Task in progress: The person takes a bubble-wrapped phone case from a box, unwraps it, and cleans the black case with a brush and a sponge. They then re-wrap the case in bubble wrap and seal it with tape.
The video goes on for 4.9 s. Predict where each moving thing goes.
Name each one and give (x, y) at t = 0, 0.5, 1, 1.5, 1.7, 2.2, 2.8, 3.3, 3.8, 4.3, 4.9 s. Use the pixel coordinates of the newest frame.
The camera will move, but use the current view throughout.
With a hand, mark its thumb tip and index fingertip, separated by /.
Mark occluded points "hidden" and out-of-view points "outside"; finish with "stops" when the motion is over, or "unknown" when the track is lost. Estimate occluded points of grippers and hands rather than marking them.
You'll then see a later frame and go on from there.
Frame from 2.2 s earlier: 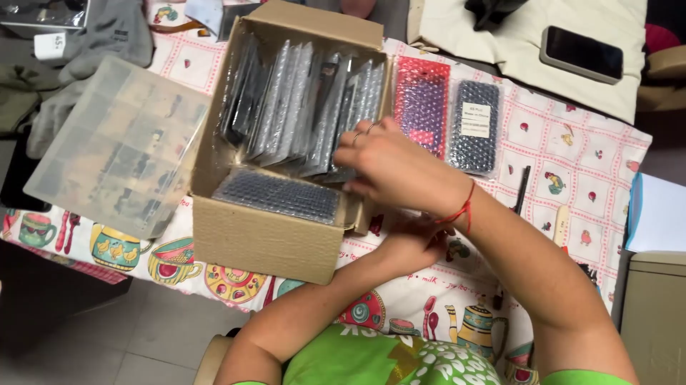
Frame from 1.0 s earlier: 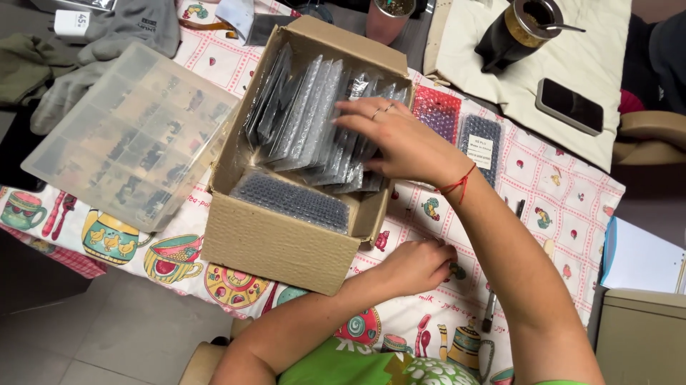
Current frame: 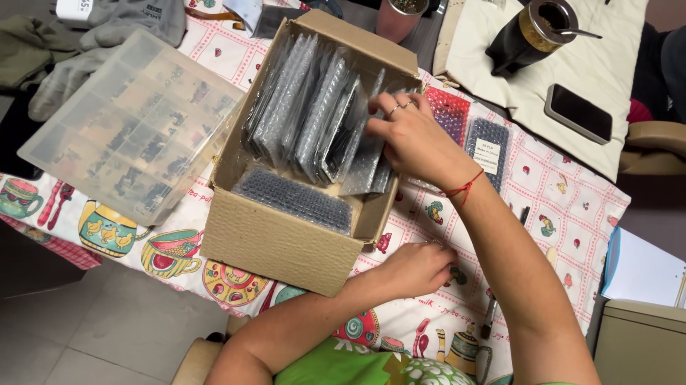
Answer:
left hand: (445, 270)/(447, 266) (445, 269)/(446, 265) (445, 270)/(446, 266) (444, 271)/(446, 265) (443, 271)/(447, 264) (445, 271)/(447, 265) (440, 271)/(450, 263) (439, 271)/(447, 264) (441, 272)/(446, 264) (442, 270)/(441, 266) (442, 269)/(432, 273)
right hand: (389, 146)/(375, 138) (401, 146)/(348, 120) (369, 153)/(364, 144) (348, 147)/(330, 128) (341, 141)/(343, 133) (341, 150)/(313, 120) (325, 148)/(305, 108) (318, 132)/(310, 95) (324, 133)/(294, 105) (309, 128)/(296, 108) (307, 133)/(283, 101)

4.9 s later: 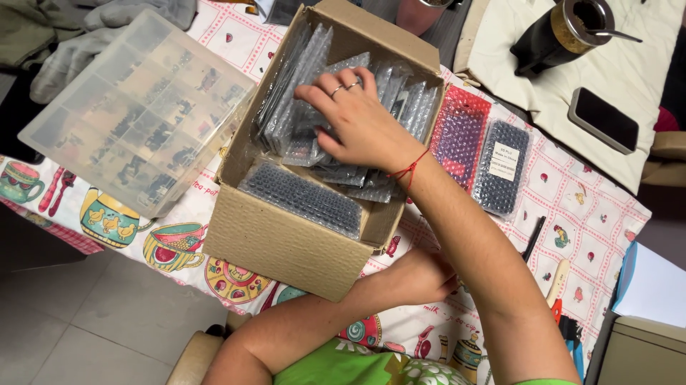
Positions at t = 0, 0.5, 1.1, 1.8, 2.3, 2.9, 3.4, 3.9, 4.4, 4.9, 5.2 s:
dark bubble-wrapped phone part: (302, 199) (302, 199) (302, 199) (302, 199) (302, 199) (302, 199) (300, 197) (300, 181) (307, 181) (304, 207) (304, 207)
left hand: (451, 277)/(441, 280) (450, 276)/(440, 281) (453, 276)/(443, 282) (452, 276)/(441, 280) (452, 276)/(443, 281) (466, 279)/(444, 282) (452, 274)/(444, 279) (455, 282)/(449, 278) stops
right hand: (321, 130)/(298, 95) (325, 133)/(279, 88) (324, 135)/(286, 106) (322, 130)/(288, 93) (316, 129)/(314, 120) (312, 135)/(297, 130) (368, 238)/(338, 207) (358, 187)/(347, 167) (360, 182)/(360, 176) (337, 185)/(324, 170) (326, 135)/(325, 130)

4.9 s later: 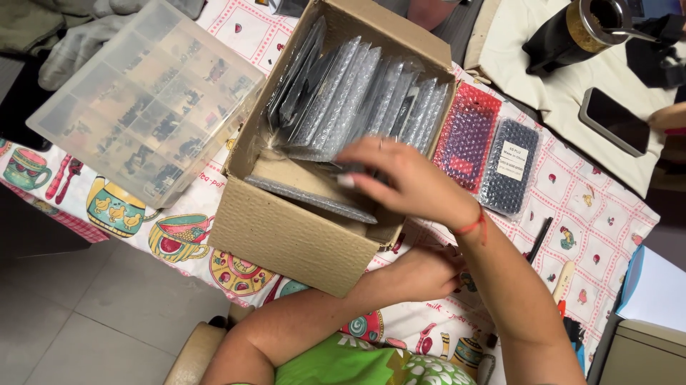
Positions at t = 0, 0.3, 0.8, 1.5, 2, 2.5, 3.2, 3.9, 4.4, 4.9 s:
black phone screen panel: hidden hidden hidden hidden (436, 238) (469, 304) (468, 337) (461, 322) (522, 322) (502, 305)
clear bubble wrap sleeve with label: hidden hidden hidden hidden (436, 229) (466, 295) (465, 329) (458, 315) (517, 315) (497, 300)
stack of wrapped phone parts: (356, 105) (353, 109) (347, 108) (355, 106) (365, 119) stops
left hand: (458, 277)/(455, 272) (459, 277)/(449, 273) (449, 274)/(457, 272) (453, 276)/(442, 279) (479, 289)/(489, 284) (443, 230)/(525, 287) (493, 300)/(496, 334) (480, 308)/(486, 320) (503, 322)/(505, 334) (455, 240)/(447, 266)
right hand: (346, 180)/(333, 164) (334, 129)/(334, 124) (310, 125)/(304, 109) (310, 115)/(320, 123) (485, 275)/(452, 296) (483, 354)/(483, 352) (550, 343)/(537, 329) (516, 315)/(511, 307) (587, 314)/(583, 313) (558, 329)/(552, 337)

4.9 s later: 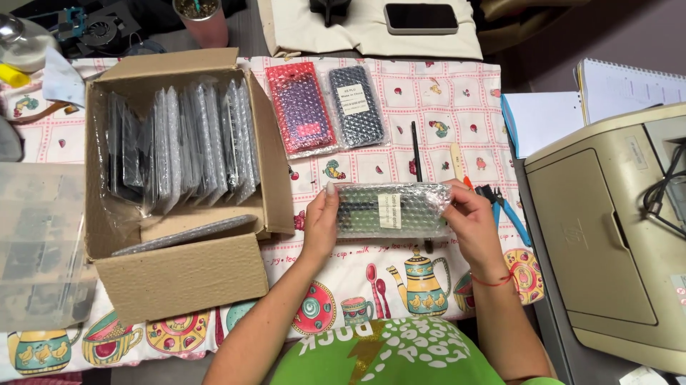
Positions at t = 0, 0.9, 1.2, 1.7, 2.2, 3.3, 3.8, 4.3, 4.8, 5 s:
black phone screen panel: (390, 212) (384, 215) (388, 219) (419, 204) (469, 192) (367, 247) (373, 254) (382, 265) (376, 263) (370, 264)
clear bubble wrap sleeve with label: (392, 211) (381, 212) (384, 216) (392, 211) (349, 179) (443, 144) (438, 156) stops
long thin black brush: (418, 171) (418, 171) (418, 171) (418, 171) (418, 171) (418, 171) (418, 171) (443, 238) (420, 235) (399, 247)
left hand: (329, 188)/(342, 211) (351, 196)/(352, 200) (358, 200)/(358, 206) (352, 199)/(357, 212) (299, 179)/(310, 201) (373, 211)/(372, 205) (384, 252)/(365, 212) (360, 290)/(343, 263) (342, 276)/(337, 234) (341, 276)/(336, 232)
right hand: (431, 202)/(433, 210) (425, 196)/(434, 182) (422, 200)/(425, 187) (467, 176)/(468, 174) (521, 202)/(524, 201) (453, 177)/(458, 171) (418, 225)/(430, 234) (402, 252)/(402, 242) (364, 245)/(367, 240) (357, 248)/(360, 245)

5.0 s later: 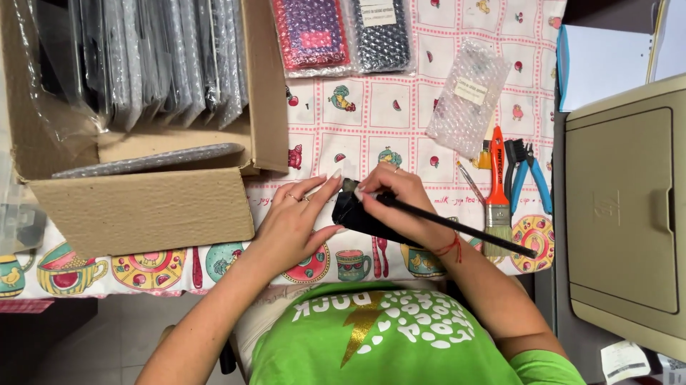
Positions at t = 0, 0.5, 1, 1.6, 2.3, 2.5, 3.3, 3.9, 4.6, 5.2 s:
long thin black brush: (442, 221) (440, 215) (430, 231) (440, 233) (458, 244) (469, 229) (488, 232) (481, 239) (486, 219) (522, 261)
left hand: (338, 227)/(338, 176) (337, 227)/(338, 178) (338, 227)/(338, 177) (340, 227)/(343, 184) (342, 227)/(344, 184) (342, 227)/(345, 181) (340, 225)/(342, 179) (339, 226)/(343, 180) (342, 226)/(347, 199) (345, 228)/(348, 203)
right hand: (361, 198)/(364, 195) (358, 218)/(358, 219) (351, 217)/(354, 219) (367, 211)/(371, 212) (382, 220)/(386, 224) (389, 215)/(395, 216) (406, 209)/(413, 213) (386, 224)/(391, 230) (392, 210)/(398, 210) (397, 247)/(407, 252)

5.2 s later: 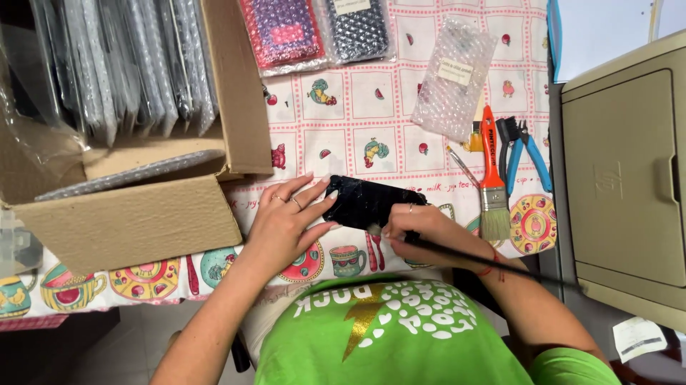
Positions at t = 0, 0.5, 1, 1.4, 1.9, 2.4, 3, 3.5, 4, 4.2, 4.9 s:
long thin black brush: (477, 259) (486, 230) (488, 226) (490, 226) (486, 231) (495, 220) (489, 225) (501, 217) (511, 214) stops
left hand: (333, 225)/(334, 200) (348, 228)/(347, 176) (353, 227)/(350, 175) stops
right hand: (386, 241)/(397, 246) (399, 222)/(401, 228) (409, 203)/(409, 207) (410, 203)/(413, 203) (405, 214)/(405, 216) (409, 216)/(411, 220) (413, 207)/(414, 211) (415, 218)/(415, 221) (425, 208)/(426, 211) (420, 216)/(421, 219) (424, 211)/(424, 215)

